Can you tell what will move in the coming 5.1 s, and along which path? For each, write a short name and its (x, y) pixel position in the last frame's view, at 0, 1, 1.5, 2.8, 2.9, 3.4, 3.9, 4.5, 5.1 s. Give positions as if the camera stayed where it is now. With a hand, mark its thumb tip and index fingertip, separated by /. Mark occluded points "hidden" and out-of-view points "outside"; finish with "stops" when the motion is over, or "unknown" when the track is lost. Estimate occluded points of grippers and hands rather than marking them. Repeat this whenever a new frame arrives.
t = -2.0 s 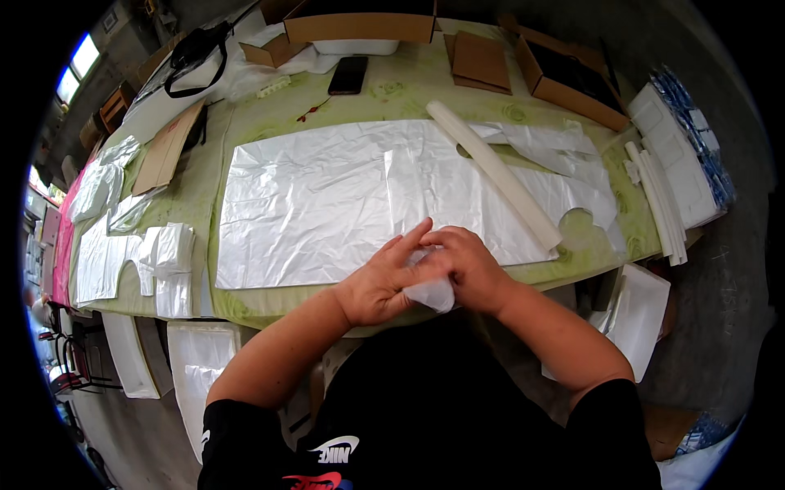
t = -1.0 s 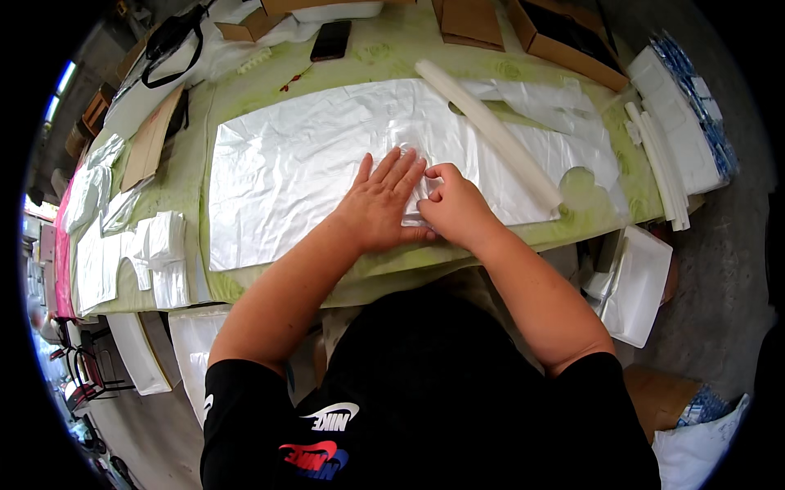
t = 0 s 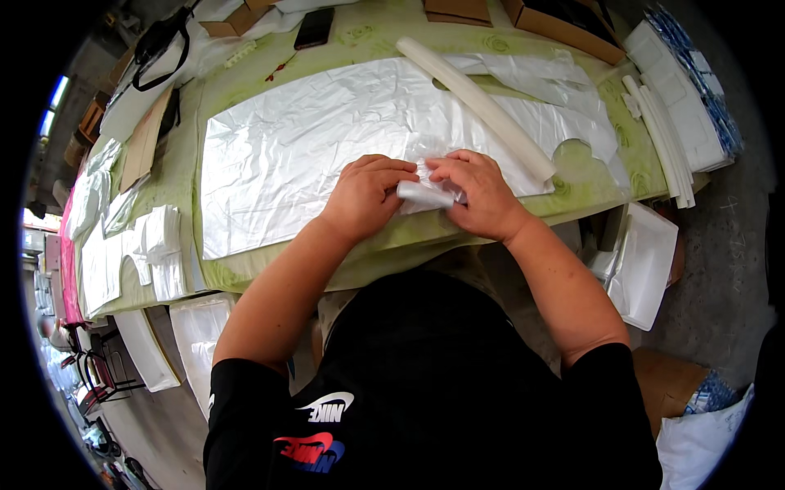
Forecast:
small folded white plastic bag: (426, 186) (425, 166) (419, 163) (321, 262) (249, 265) (145, 263) hidden hidden hidden
long white tube: (480, 104) (480, 104) (480, 104) (480, 104) (480, 104) (480, 104) (465, 91) (440, 133) (454, 148)
white plastic bag with handles: (362, 137) (362, 137) (362, 137) (362, 137) (362, 137) (362, 137) (362, 137) (362, 137) (383, 156)
left hand: (398, 191)/(410, 176) (416, 180)/(413, 140) (416, 245)/(427, 214) (295, 262)/(287, 254) (226, 269)/(225, 263) (161, 273)/(160, 269) (142, 282)/(133, 281) (409, 199)/(420, 171) (508, 179)/(503, 165)
right hand: (451, 192)/(436, 176) (439, 180)/(447, 177) (435, 176)/(434, 144) (377, 231)/(369, 199) (385, 224)/(378, 196) (385, 232)/(378, 216) (500, 155)/(494, 125) (451, 232)/(458, 183) (503, 239)/(511, 216)

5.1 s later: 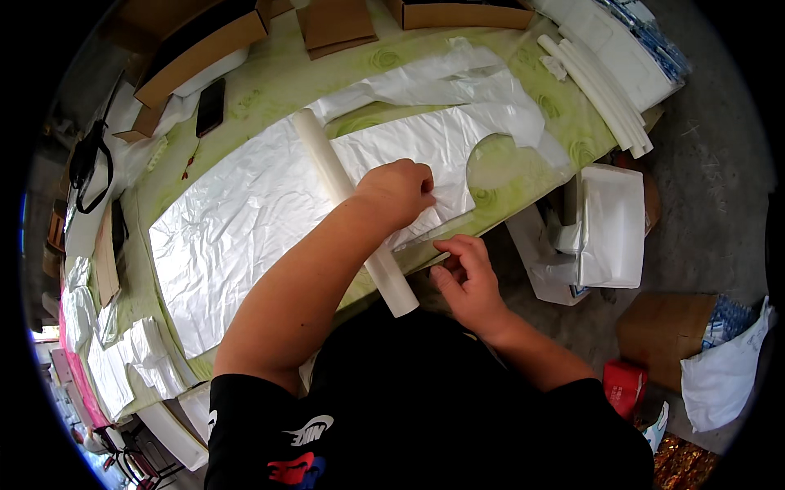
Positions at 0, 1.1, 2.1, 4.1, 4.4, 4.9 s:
long white tube: (351, 211) (351, 211) (323, 225) (271, 248) (252, 261) (232, 279)
white plastic bag with handles: (313, 208) (347, 168) (303, 183) (284, 196) (265, 205) (251, 218)
left hand: (429, 203)/(422, 189) (436, 106)/(429, 106) (319, 234)/(305, 199) (308, 259)/(291, 225) (286, 276)/(261, 253) (235, 262)/(243, 245)
right hand: (434, 272)/(436, 246) (459, 143)/(445, 110) (450, 195)/(444, 171) (311, 174)/(299, 130) (283, 268)/(259, 249) (269, 315)/(262, 317)

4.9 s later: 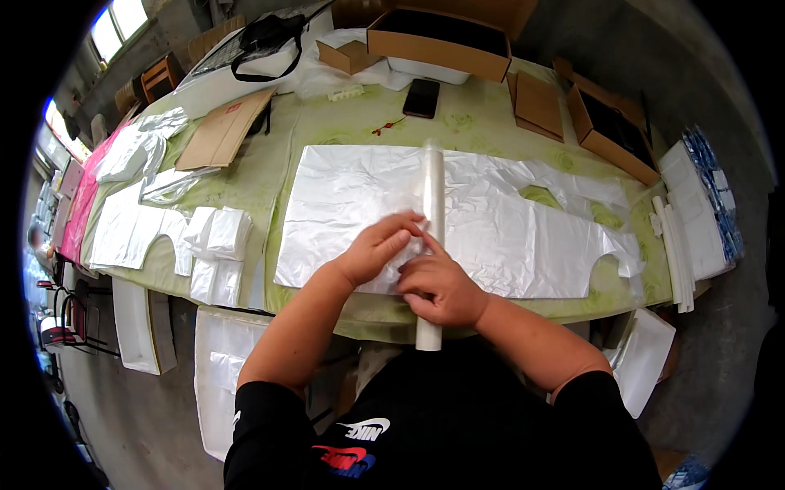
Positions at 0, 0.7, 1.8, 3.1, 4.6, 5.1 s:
long white tube: (432, 245) (389, 242) (327, 231) (437, 236) (513, 306) (551, 402)
white plastic bag with handles: (392, 208) (371, 199) (327, 199) (424, 197) (460, 237) (474, 245)
left hand: (403, 233)/(414, 225) (379, 241)/(389, 229) (316, 247)/(329, 219) (439, 217)/(392, 180) (435, 190)/(423, 183) (448, 180)/(437, 156)
right hand: (411, 295)/(403, 292) (382, 300)/(379, 291) (590, 228)/(601, 214) (458, 315)/(459, 258) (545, 409)/(555, 357) (565, 450)/(579, 421)

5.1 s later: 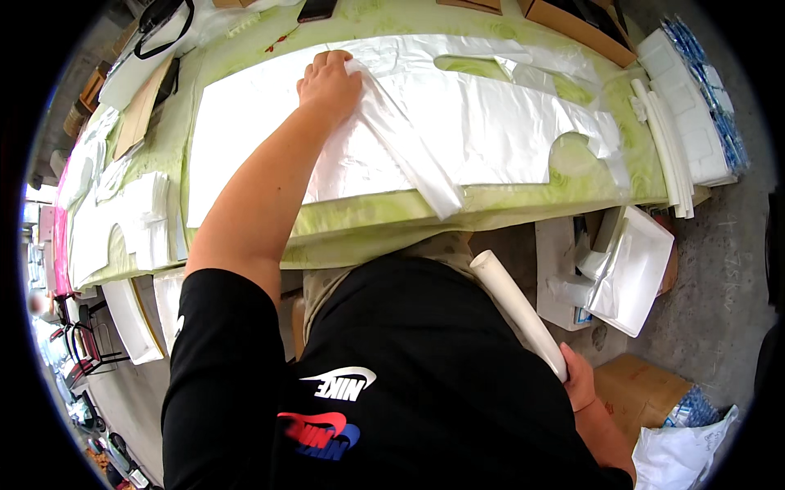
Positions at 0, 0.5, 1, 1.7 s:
long white tube: (525, 318) (453, 165) (472, 96) (477, 100)
white plastic bag with handles: (402, 138) (399, 156) (401, 154) (411, 159)
left hand: (354, 73)/(338, 52) (404, 239)/(430, 180) (397, 232)/(443, 209) (395, 223)/(414, 177)
right hand: (550, 376)/(563, 342) (524, 242)/(529, 194) (512, 168)/(508, 125) (449, 214)/(420, 185)

